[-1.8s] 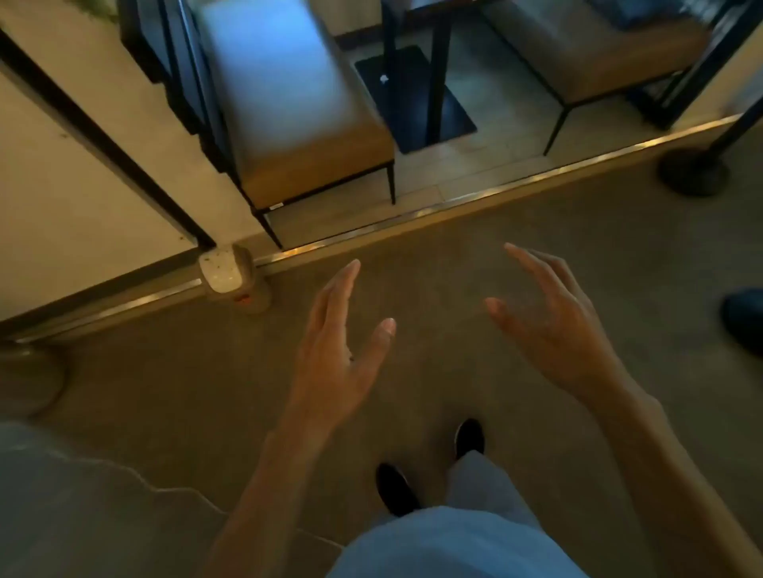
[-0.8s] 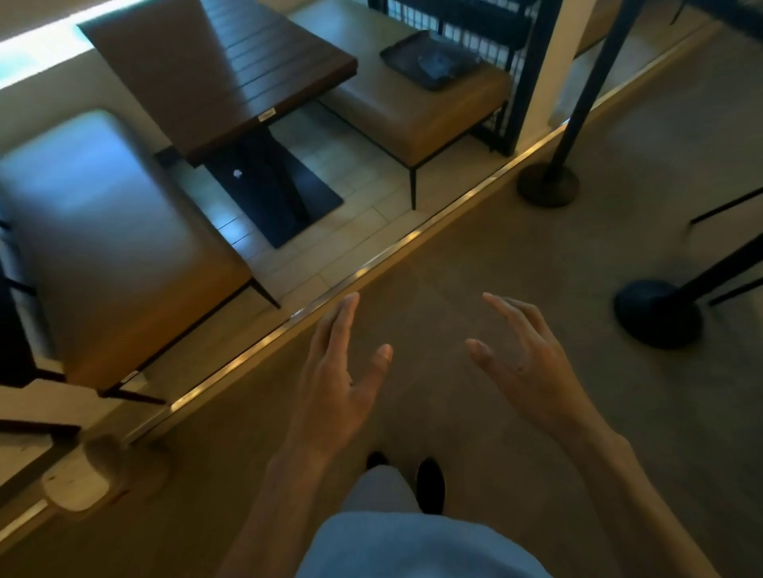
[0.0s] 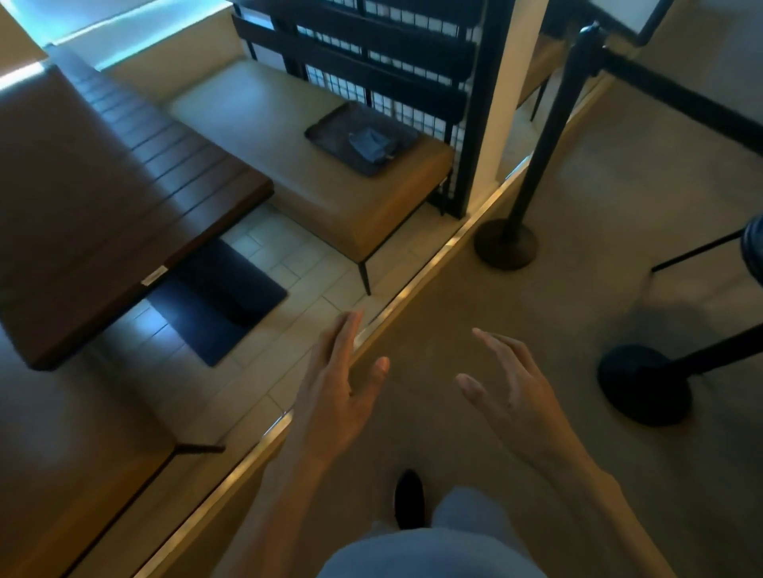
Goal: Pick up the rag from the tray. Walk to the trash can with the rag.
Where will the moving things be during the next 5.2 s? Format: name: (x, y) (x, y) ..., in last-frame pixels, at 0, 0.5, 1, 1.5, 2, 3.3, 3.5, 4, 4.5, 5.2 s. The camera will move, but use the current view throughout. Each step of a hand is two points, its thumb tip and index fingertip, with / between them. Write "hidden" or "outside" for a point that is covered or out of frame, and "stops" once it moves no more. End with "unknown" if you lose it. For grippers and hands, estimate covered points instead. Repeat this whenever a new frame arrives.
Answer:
blue rag: (372, 144) (372, 144) (372, 144) (372, 144) (369, 143) (377, 132) (383, 120) (406, 36) outside (387, 43)
left hand: (386, 363)/(356, 307) (421, 198)/(396, 161) (426, 108)/(405, 84) (379, 83)/(363, 73) (356, 122)/(348, 121) (370, 120)/(366, 118) (378, 106)/(374, 103) (397, 19)/(391, 9) outside outside
right hand: (463, 378)/(474, 328) (480, 194)/(484, 173) (465, 94)/(463, 82) (400, 73)/(399, 71) (366, 115)/(366, 116) (381, 114)/(375, 111) (389, 103)/(384, 100) (413, 12)/(409, 5) outside (385, 11)/(377, 18)

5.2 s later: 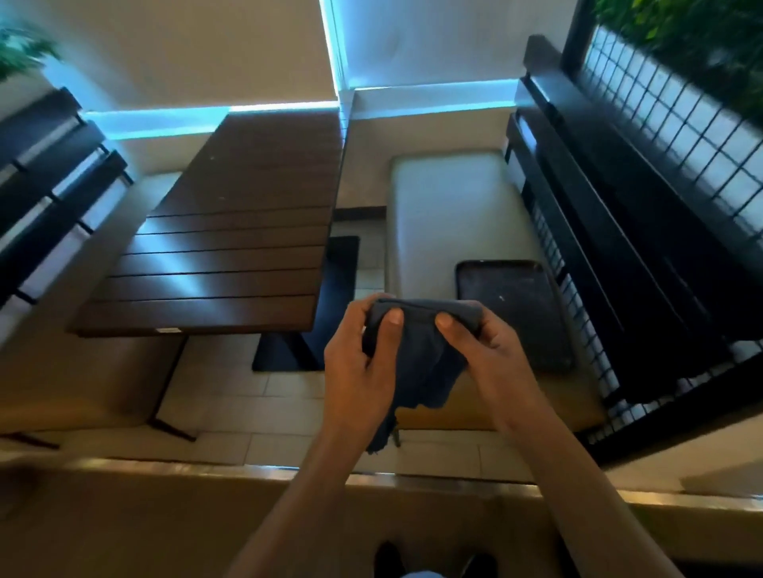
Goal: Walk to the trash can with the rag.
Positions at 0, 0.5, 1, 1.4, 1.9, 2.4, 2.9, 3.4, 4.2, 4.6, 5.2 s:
blue rag: (420, 354) (303, 409) (236, 473) (99, 541) outside outside outside outside outside outside outside
left hand: (393, 311)/(396, 298) (281, 374)/(289, 387) (197, 452)/(218, 457) (59, 527)/(87, 529) outside outside outside outside outside outside outside
right hand: (441, 321)/(436, 313) (326, 361)/(317, 360) (251, 422)/(243, 430) (118, 483)/(119, 483) outside outside outside outside outside outside outside

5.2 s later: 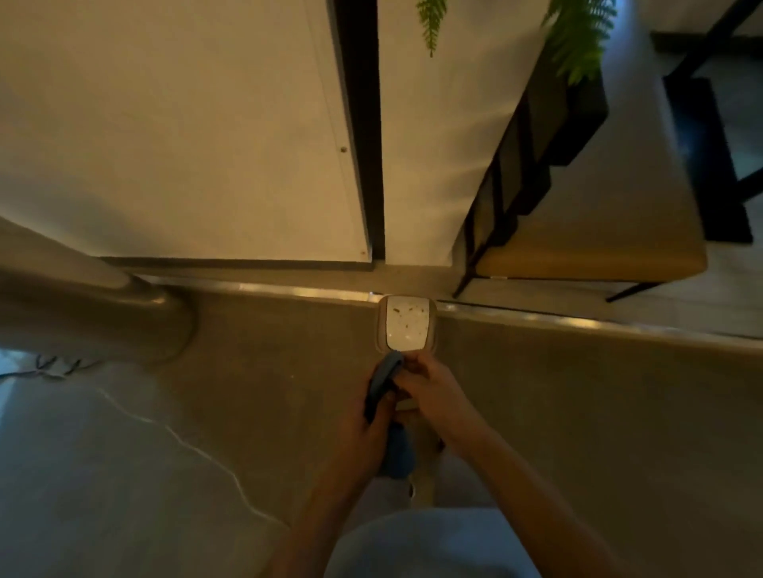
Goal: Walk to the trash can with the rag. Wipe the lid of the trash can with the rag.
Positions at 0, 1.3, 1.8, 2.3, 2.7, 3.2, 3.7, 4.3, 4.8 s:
blue rag: (390, 411) (408, 413) (395, 353) (382, 324) (387, 329) (384, 323) (387, 334) stops
left hand: (392, 385)/(385, 372) (404, 391)/(404, 383) (389, 343)/(389, 335) (378, 316)/(373, 307) (389, 329)/(383, 318) (384, 309)/(383, 300) (385, 328)/(380, 319) (388, 338)/(384, 327) (392, 332)/(389, 323)
right hand: (394, 369)/(389, 360) (438, 379)/(430, 384) (431, 328)/(427, 325) (428, 301)/(422, 301) stops

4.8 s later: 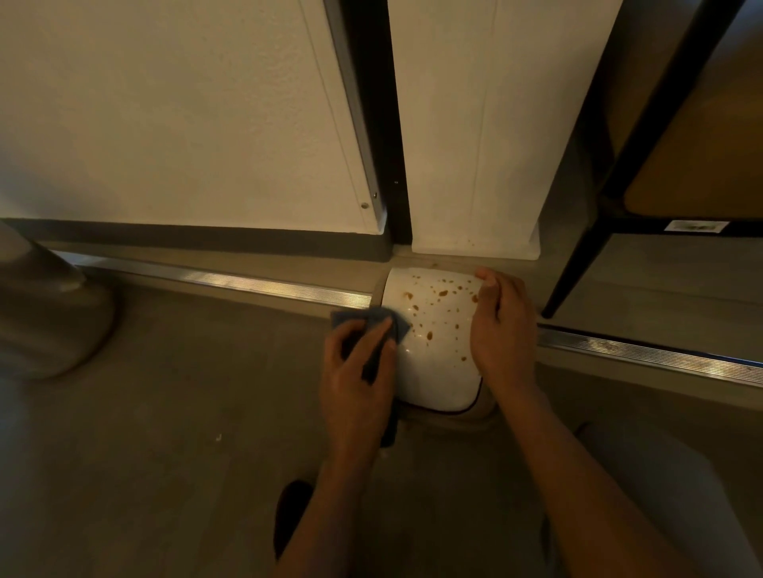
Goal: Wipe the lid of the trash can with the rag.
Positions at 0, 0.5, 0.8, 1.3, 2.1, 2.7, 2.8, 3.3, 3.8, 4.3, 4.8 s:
blue rag: (376, 343) (378, 310) (377, 320) (376, 323) (375, 311) (378, 315) (392, 305) (377, 317) stops
left hand: (390, 346)/(384, 322) (399, 310)/(392, 288) (382, 313)/(377, 293) (379, 320)/(376, 299) (396, 258)/(407, 258) (399, 261)/(411, 259) (408, 269)/(419, 260) (390, 267)/(404, 263) (392, 269)/(406, 265) (394, 265)/(403, 264) (398, 264)/(405, 266)

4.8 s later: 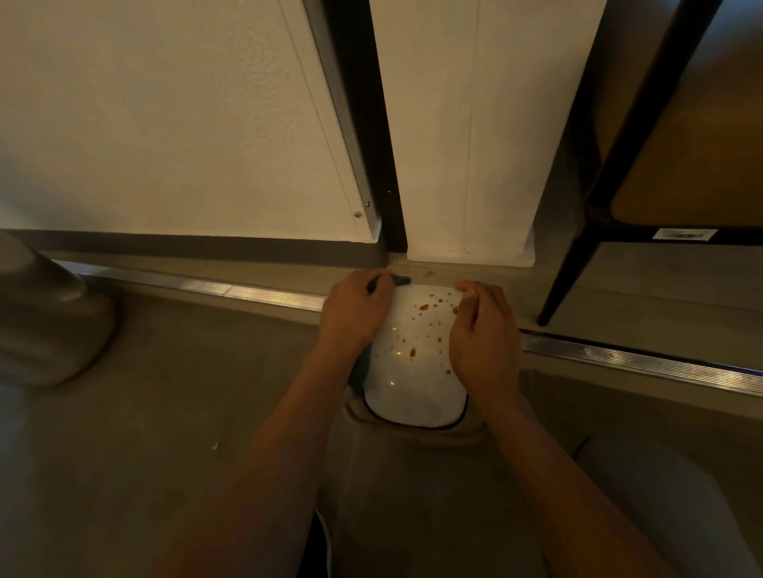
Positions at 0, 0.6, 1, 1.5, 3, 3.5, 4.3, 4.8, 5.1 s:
blue rag: (368, 322) (388, 297) (371, 326) (368, 325) (375, 297) (370, 311) (383, 309) (385, 308) (372, 302)
left hand: (387, 274)/(394, 275) (394, 280)/(400, 277) (380, 279)/(391, 279) (374, 287)/(386, 280) (391, 275)/(406, 276) (385, 279)/(397, 274) (382, 315)/(392, 293) (386, 313)/(395, 288) (380, 281)/(389, 274)

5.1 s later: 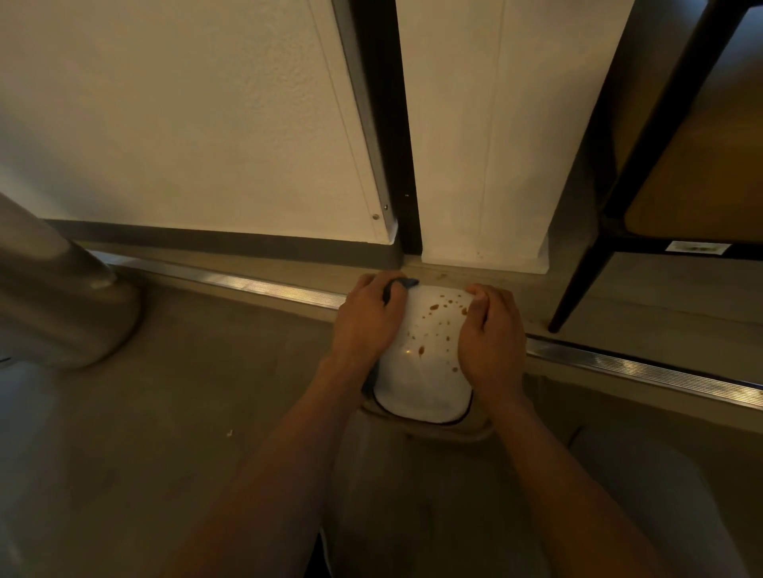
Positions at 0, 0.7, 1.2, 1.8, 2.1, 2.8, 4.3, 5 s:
blue rag: (387, 300) (380, 342) (391, 300) (394, 286) (393, 315) (378, 323) (391, 302) (388, 311)
left hand: (396, 280)/(404, 275) (394, 363)/(387, 325) (394, 297)/(401, 280) (402, 270)/(410, 283) (388, 314)/(404, 297) (378, 321)/(381, 295) (388, 298)/(407, 286) (394, 332)/(407, 310)

